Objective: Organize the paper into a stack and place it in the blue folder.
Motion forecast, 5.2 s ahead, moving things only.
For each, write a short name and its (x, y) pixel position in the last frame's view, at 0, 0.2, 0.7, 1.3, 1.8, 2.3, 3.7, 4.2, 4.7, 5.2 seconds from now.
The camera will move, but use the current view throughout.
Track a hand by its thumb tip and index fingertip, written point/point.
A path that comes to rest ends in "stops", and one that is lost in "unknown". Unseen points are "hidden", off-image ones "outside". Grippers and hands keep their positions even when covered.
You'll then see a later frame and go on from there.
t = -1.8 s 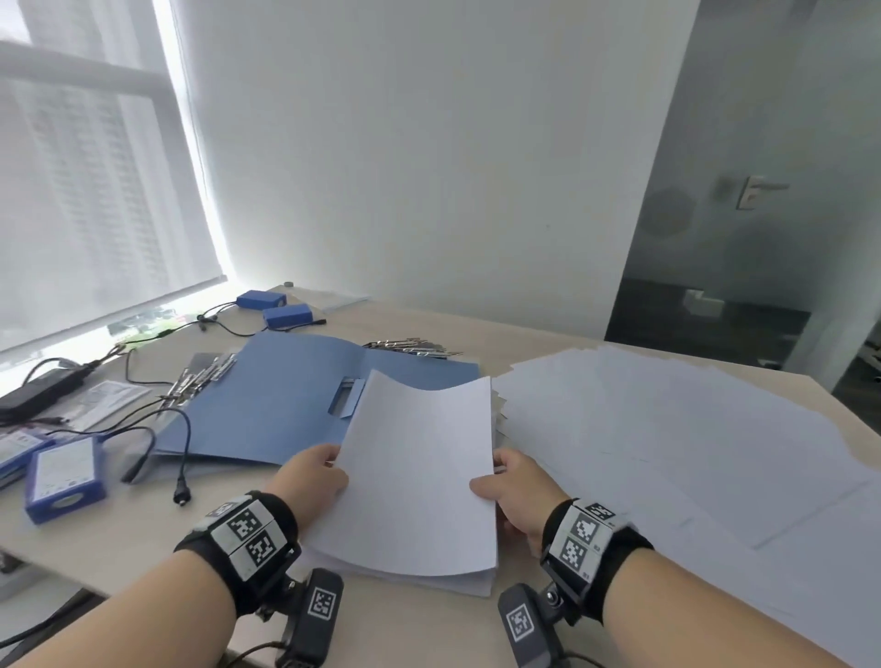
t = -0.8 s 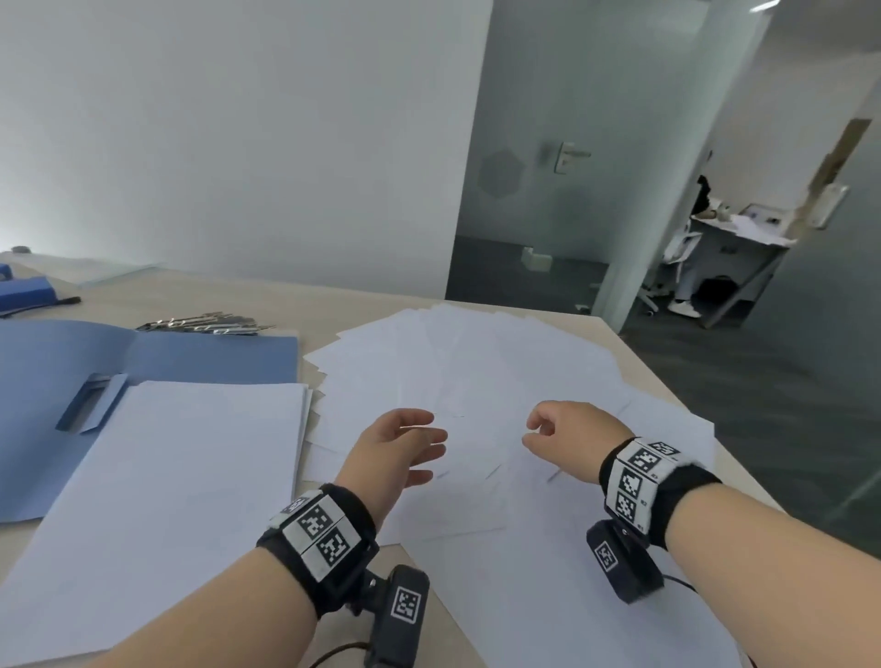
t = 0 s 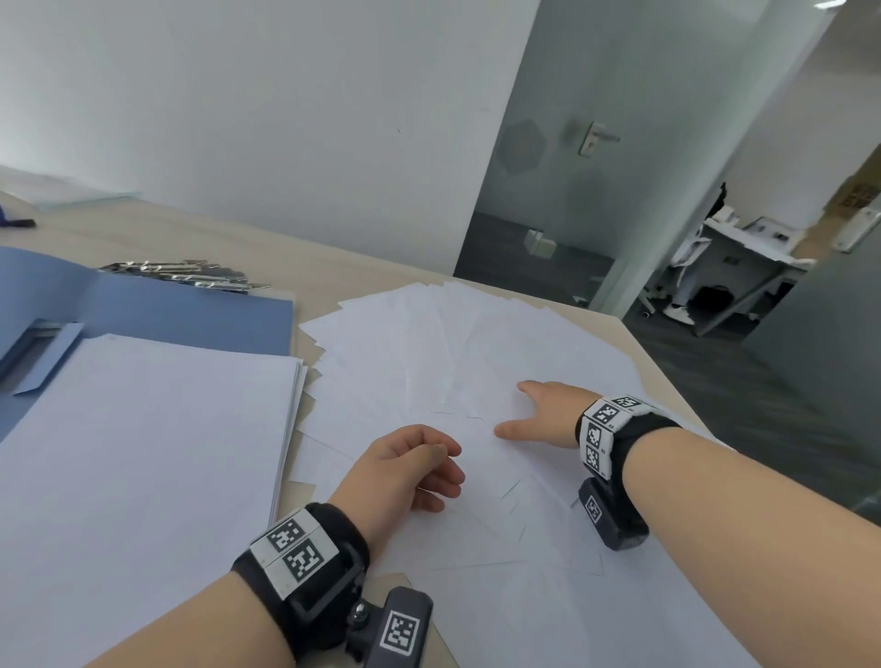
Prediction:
bunch of white paper sheets: hidden hidden (456, 403) (473, 412) (480, 421) (467, 439) (452, 451) (454, 448) (437, 437) (459, 438)
right hand: (493, 427)/(523, 381) (457, 405)/(506, 370) (428, 391)/(488, 370) (484, 458)/(469, 411) (523, 402)/(561, 380) (498, 433)/(493, 372) (470, 405)/(499, 396) (469, 411)/(492, 405) (453, 413)/(472, 388) (486, 411)/(485, 405)

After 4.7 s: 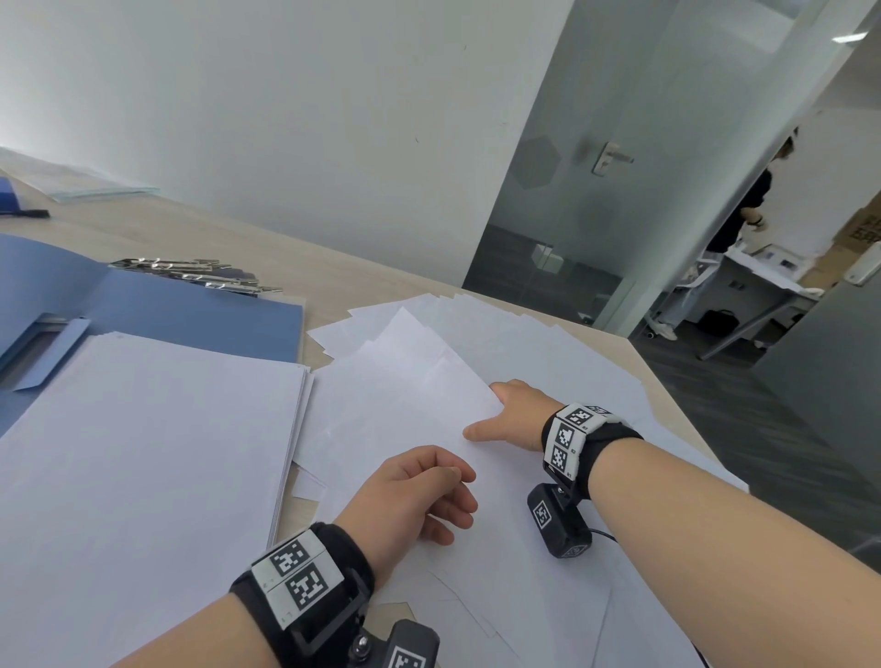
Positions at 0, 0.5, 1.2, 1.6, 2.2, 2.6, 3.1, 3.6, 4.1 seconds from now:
bunch of white paper sheets: (443, 455) (466, 458) (576, 490) (618, 452) (665, 373) (638, 445) (608, 466) (636, 479) (657, 498)
left hand: (455, 477)/(472, 480) (455, 478)/(471, 475) (405, 450)/(424, 443) (531, 424)/(511, 439) (596, 326)/(569, 284) (561, 392)/(555, 356) (542, 414)/(527, 378) (567, 422)/(541, 351) (592, 437)/(580, 327)
right hand: (461, 431)/(481, 406) (495, 431)/(493, 424) (660, 486)/(644, 470) (697, 485)/(681, 457) (752, 425)/(741, 398) (722, 450)/(711, 421) (681, 486)/(668, 458) (768, 468)/(703, 421) (809, 411)/(787, 387)

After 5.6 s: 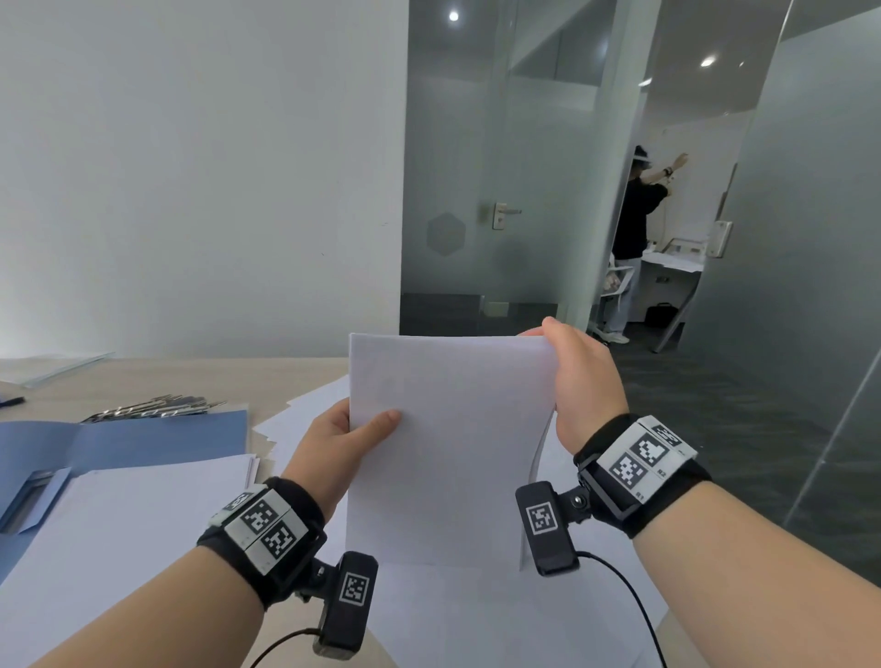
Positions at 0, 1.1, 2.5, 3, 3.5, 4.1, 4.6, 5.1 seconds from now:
bunch of white paper sheets: (447, 448) (448, 446) (123, 580) (130, 556) stops
bunch of white paper sheets: hidden hidden hidden hidden (496, 538) (515, 579) (493, 579) (494, 580)
left hand: (397, 414)/(397, 401) (402, 469)/(398, 452) (22, 585)/(8, 562) (33, 563)/(26, 548) (275, 508)/(279, 494) (384, 495)/(380, 483) (367, 495)/(359, 491) (360, 505)/(354, 505)
right hand: (546, 322)/(521, 349) (488, 458)/(484, 448) (231, 523)/(239, 517) (212, 526)/(221, 516) (373, 501)/(374, 507) (570, 544)/(594, 504) (568, 564)/(592, 513) (569, 564)/(593, 513)

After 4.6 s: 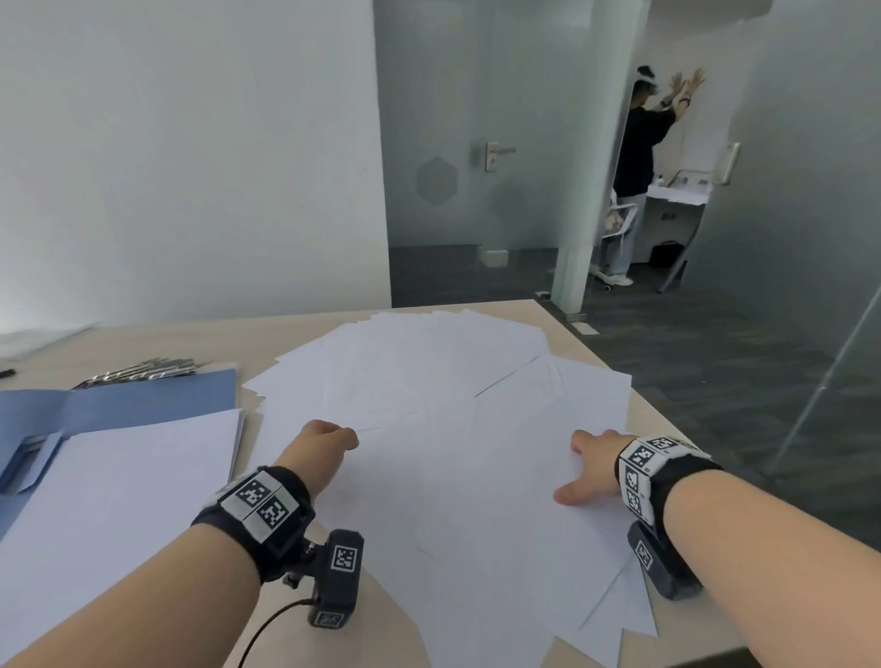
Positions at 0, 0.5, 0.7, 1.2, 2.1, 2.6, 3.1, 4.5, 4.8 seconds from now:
bunch of white paper sheets: (475, 510) (477, 510) (477, 511) (477, 513) (478, 525) (469, 534) (425, 492) (394, 406) (395, 387)
left hand: (351, 439)/(345, 436) (345, 449)/(341, 450) (341, 447)/(335, 460) (336, 486)/(332, 498) (406, 447)/(411, 477) (409, 518)/(407, 496) (368, 432)/(367, 445) (334, 398)/(319, 374) (331, 391)/(321, 369)
right hand: (553, 492)/(580, 445) (554, 493)/(581, 445) (555, 493)/(581, 445) (553, 492)/(581, 445) (507, 511)/(513, 445) (474, 477)/(467, 431) (487, 451)/(479, 443) (455, 382)/(452, 373) (450, 375)/(450, 363)

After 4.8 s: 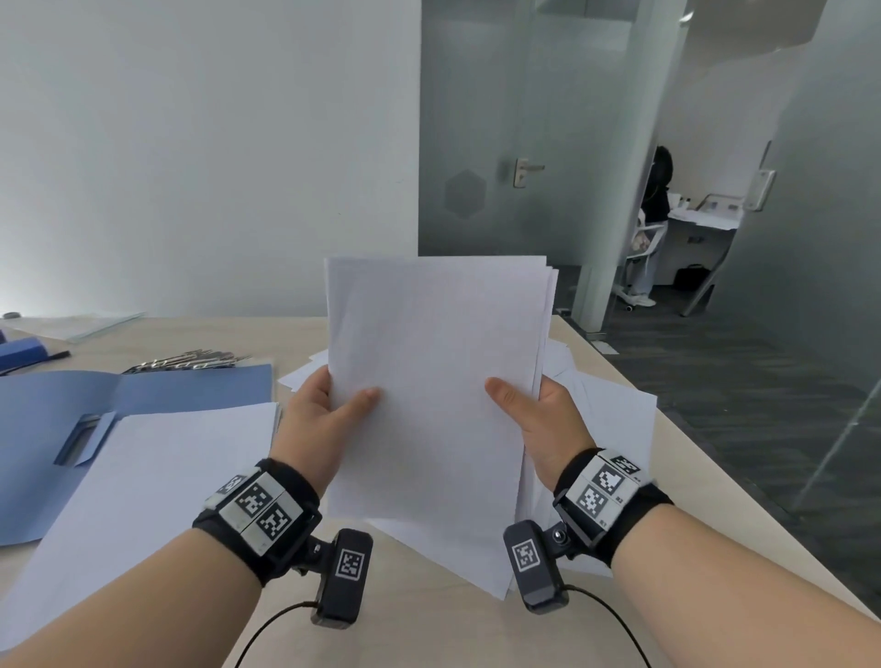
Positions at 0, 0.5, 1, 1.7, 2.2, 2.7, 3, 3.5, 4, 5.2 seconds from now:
bunch of white paper sheets: (434, 390) (439, 387) (373, 412) (151, 502) (168, 480) stops
bunch of white paper sheets: hidden hidden hidden hidden (434, 383) (434, 383) (434, 383) (416, 381) (414, 373) (428, 366)
left hand: (375, 389)/(365, 368) (395, 414)/(387, 392) (303, 444)/(308, 433) (45, 545)/(77, 519) (219, 446)/(233, 425) (394, 427)/(403, 426) (403, 435)/(409, 434) (407, 438)/(421, 441) (408, 437)/(422, 441) (368, 407)/(394, 420)
right hand: (490, 381)/(488, 370) (475, 405)/(474, 397) (423, 416)/(414, 412) (232, 478)/(228, 476) (343, 434)/(344, 442) (485, 427)/(488, 421) (468, 415)/(471, 405) (442, 423)/(451, 393) (448, 409)/(427, 383) (485, 388)/(485, 388)

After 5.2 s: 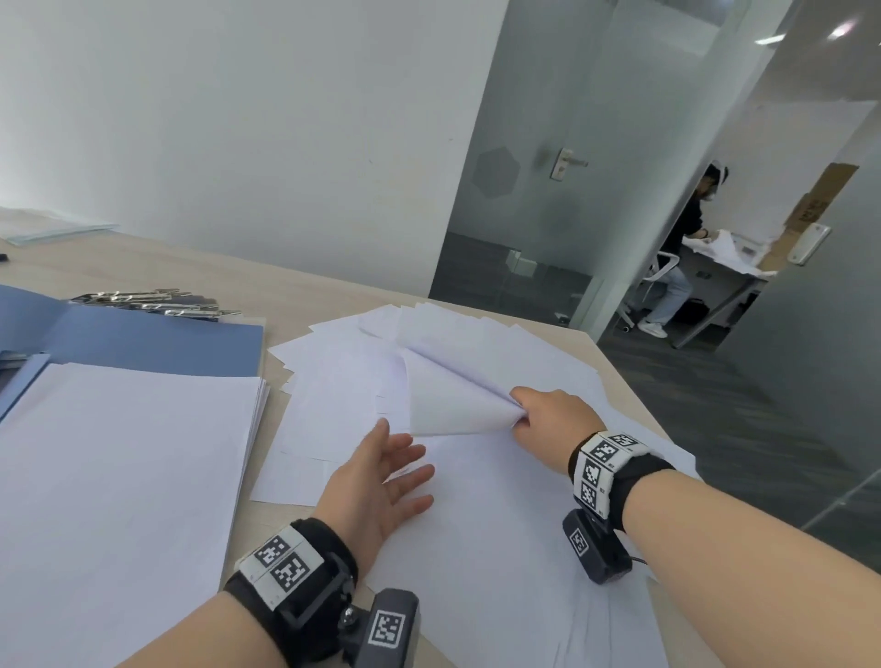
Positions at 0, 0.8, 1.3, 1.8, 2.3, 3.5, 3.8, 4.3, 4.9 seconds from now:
bunch of white paper sheets: (468, 383) (484, 544) (479, 543) (529, 478) (544, 471) (643, 489) (590, 519) (580, 521) (596, 533)
white paper sheet: hidden hidden hidden hidden hidden (465, 488) (468, 475) (486, 461) (503, 470)
left hand: (386, 422)/(413, 442) (360, 535)/(388, 491) (401, 516)/(399, 505) (458, 477)/(463, 440) (481, 424)/(460, 377) (402, 501)/(378, 471) (427, 518)/(403, 476) (455, 506)/(418, 496) (476, 480)/(449, 467)
right hand: (526, 421)/(527, 421) (559, 541)/(562, 487) (521, 605)/(501, 512) (595, 435)/(589, 413) (632, 429)/(607, 404) (650, 517)/(647, 513) (615, 545)/(611, 549) (609, 551)/(606, 555) (608, 552)/(600, 551)

